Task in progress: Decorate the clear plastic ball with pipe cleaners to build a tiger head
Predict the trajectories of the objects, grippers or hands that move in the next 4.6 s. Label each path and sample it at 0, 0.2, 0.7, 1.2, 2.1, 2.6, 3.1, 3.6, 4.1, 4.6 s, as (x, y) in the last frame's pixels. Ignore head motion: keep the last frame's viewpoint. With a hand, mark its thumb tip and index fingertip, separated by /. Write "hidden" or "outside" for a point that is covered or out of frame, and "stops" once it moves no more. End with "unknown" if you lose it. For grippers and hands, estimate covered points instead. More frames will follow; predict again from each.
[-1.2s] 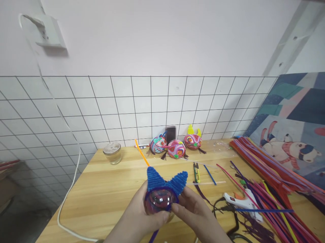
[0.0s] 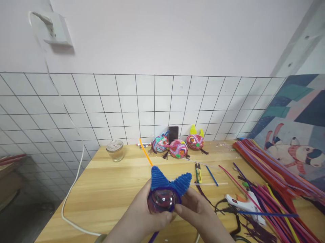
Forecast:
left hand: (176, 215)/(173, 185) (175, 214)/(172, 186) (177, 212)/(174, 185) (176, 211)/(174, 184) (175, 208)/(170, 181) (176, 206)/(168, 179) (177, 215)/(171, 181) (178, 220)/(172, 182) (174, 211)/(170, 177) (172, 207)/(170, 177)
right hand: (175, 205)/(169, 185) (175, 205)/(169, 185) (173, 203)/(167, 185) (173, 202)/(166, 185) (181, 188)/(172, 182) (173, 200)/(166, 180) (174, 201)/(165, 184) (174, 201)/(165, 185) (175, 196)/(167, 187) (176, 196)/(167, 186)

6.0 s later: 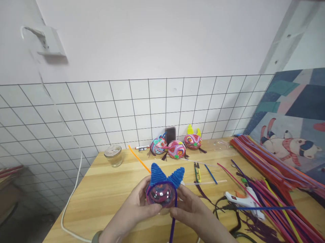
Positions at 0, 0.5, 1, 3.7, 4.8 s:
clear plastic ball with blue pipe-cleaner ears: (162, 193) (147, 181) (141, 176) (150, 182) (151, 185)
pink pipe cleaner: (243, 188) (243, 188) (243, 188) (229, 166) (187, 192)
left hand: (162, 205)/(162, 176) (149, 189)/(148, 169) (144, 180)/(141, 165) (150, 183)/(150, 171) (154, 190)/(153, 172)
right hand: (172, 211)/(164, 182) (202, 189)/(203, 196) (211, 197)/(220, 213) (219, 158)/(217, 160) (179, 194)/(175, 198)

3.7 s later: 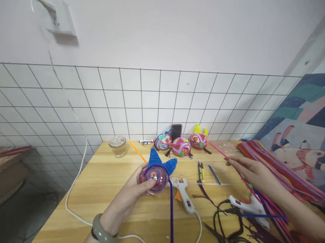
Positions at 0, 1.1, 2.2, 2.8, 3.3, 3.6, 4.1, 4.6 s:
clear plastic ball with blue pipe-cleaner ears: (155, 177) (157, 180) (163, 183) (163, 185) (163, 185) (159, 182) (155, 177) (156, 177)
pink pipe cleaner: (238, 170) (195, 192) (191, 194) (191, 197) (192, 197) (197, 149) (194, 144) (205, 157)
left hand: (157, 178)/(156, 166) (160, 186)/(159, 167) (164, 193)/(162, 167) (167, 198)/(165, 169) (166, 196)/(164, 169) (162, 190)/(160, 167) (157, 184)/(156, 164) (158, 184)/(157, 164)
right hand: (229, 161)/(226, 162) (187, 193)/(181, 196) (182, 190)/(180, 197) (180, 195)/(175, 200) (180, 196)/(175, 199) (189, 147)/(188, 149) (182, 141)/(182, 140) (189, 141)/(188, 140)

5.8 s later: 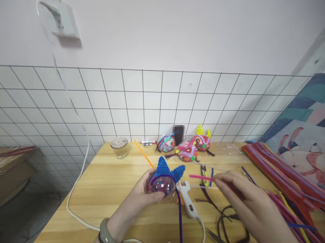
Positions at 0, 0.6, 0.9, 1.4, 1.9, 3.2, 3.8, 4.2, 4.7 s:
clear plastic ball with blue pipe-cleaner ears: (162, 185) (166, 188) (168, 190) (170, 195) (170, 196) (172, 198) stops
pink pipe cleaner: (223, 181) (196, 192) (192, 192) (193, 192) (193, 194) (194, 194) stops
left hand: (166, 193)/(164, 170) (169, 198)/(167, 173) (171, 204)/(170, 173) (164, 183)/(170, 174) (168, 189)/(171, 178) (168, 189)/(172, 177) (167, 186)/(169, 172) (168, 189)/(169, 176) (167, 188)/(169, 182)
right hand: (216, 185)/(213, 186) (185, 192)/(184, 195) (183, 187)/(182, 194) (183, 188)/(179, 192) (184, 190)/(181, 194) (186, 190)/(182, 195) stops

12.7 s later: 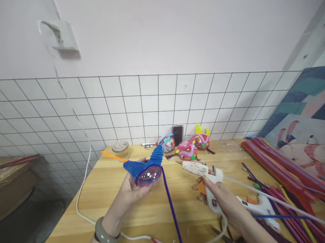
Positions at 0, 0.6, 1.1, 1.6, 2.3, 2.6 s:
clear plastic ball with blue pipe-cleaner ears: (148, 175) (147, 174) (152, 179) (168, 196) (172, 197) (172, 198)
pink pipe cleaner: (155, 240) (155, 240) (186, 210) hidden (182, 190) (181, 192)
white hot glue gun with white cord: (208, 178) (191, 179) stops
left hand: (149, 188)/(143, 159) (148, 185)/(144, 158) (151, 191)/(151, 162) (165, 203)/(169, 177) (166, 197)/(171, 178) (166, 198)/(171, 181)
right hand: (201, 176)/(195, 187) (188, 190)/(194, 198) (190, 203)/(188, 210) (187, 192)/(186, 198) (186, 194)/(180, 196) (186, 194)/(181, 197)

